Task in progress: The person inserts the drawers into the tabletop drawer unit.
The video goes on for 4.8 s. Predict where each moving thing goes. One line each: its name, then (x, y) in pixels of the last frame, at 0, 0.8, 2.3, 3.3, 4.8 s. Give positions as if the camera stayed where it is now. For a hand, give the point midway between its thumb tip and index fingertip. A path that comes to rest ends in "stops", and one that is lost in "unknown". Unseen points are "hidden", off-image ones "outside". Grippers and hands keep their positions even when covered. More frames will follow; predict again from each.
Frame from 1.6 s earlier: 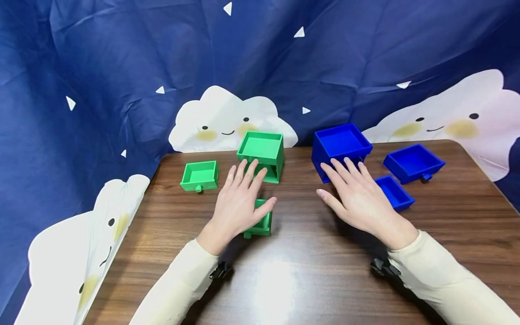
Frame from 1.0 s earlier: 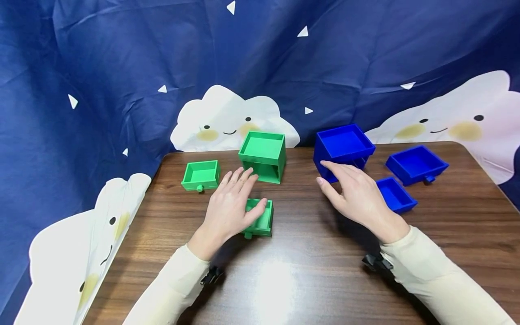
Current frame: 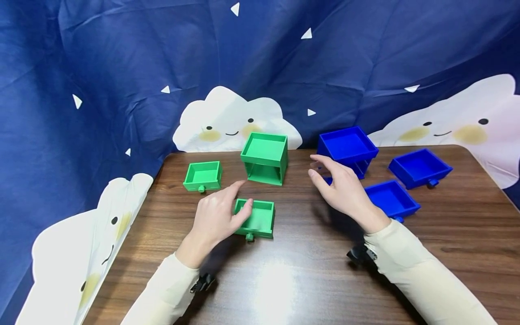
left hand: (252, 191) (244, 204) (238, 227) (251, 239) (260, 239)
right hand: (316, 164) (306, 159) (290, 153) (285, 148) (285, 148)

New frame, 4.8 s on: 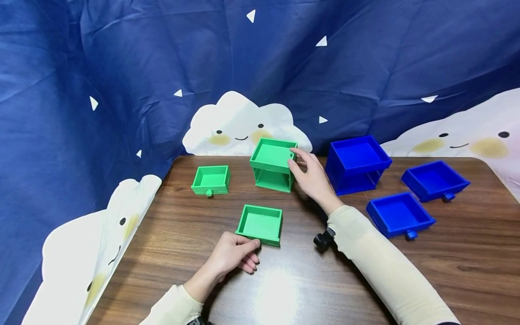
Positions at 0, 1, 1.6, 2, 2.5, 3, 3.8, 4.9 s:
green plastic drawer: (261, 225) (263, 222) (264, 213) (265, 206) (264, 199) (267, 195) (269, 191) (271, 187)
left hand: (268, 247) (268, 240) (268, 232) (269, 223) (269, 216) (272, 211) (274, 208) (278, 198)

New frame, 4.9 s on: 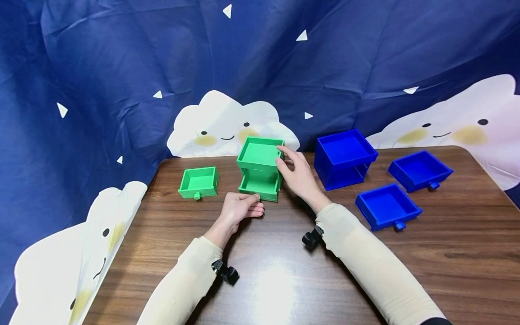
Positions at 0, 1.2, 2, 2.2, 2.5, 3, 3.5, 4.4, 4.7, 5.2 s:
left hand: (267, 197) (269, 187) (267, 187) (264, 189) (257, 190) (242, 193) (231, 193) (212, 195) (205, 195) (201, 194)

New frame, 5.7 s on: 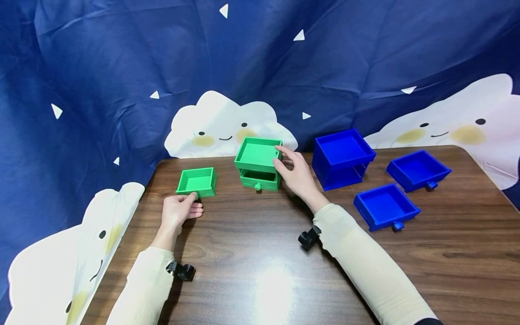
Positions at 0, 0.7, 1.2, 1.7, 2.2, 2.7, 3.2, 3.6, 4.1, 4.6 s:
green plastic drawer: (197, 181) (196, 182) (196, 183) (200, 186) (203, 189) (207, 191) (213, 193) (219, 194) (226, 194) (230, 195)
left hand: (204, 196) (204, 196) (203, 197) (205, 199) (207, 202) (211, 204) (217, 207) (222, 209) (229, 209) (233, 210)

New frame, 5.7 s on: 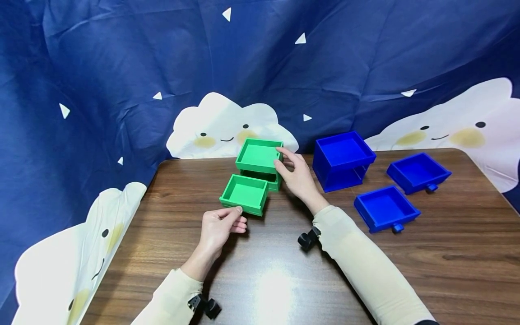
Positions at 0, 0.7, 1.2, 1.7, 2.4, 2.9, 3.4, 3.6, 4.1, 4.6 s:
green plastic drawer: (245, 194) (252, 192) (255, 189) (255, 188) (254, 186) (254, 185) (256, 182) (256, 180) (257, 177) (257, 174)
left hand: (249, 210) (256, 207) (259, 205) (259, 203) (259, 200) (260, 199) (263, 192) (263, 189) (265, 182) (267, 179)

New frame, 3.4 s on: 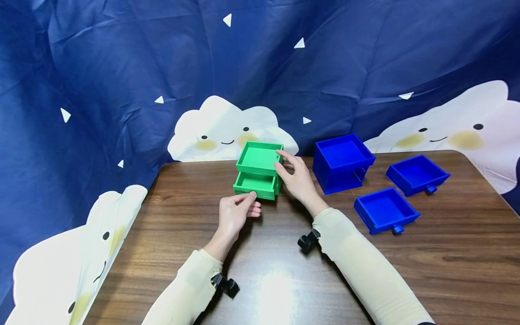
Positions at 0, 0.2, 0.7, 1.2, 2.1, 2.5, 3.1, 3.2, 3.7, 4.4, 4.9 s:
left hand: (263, 194) (264, 191) (266, 184) (267, 181) (265, 190) (270, 191) (283, 193) (286, 194) (299, 192) (312, 184) (315, 176)

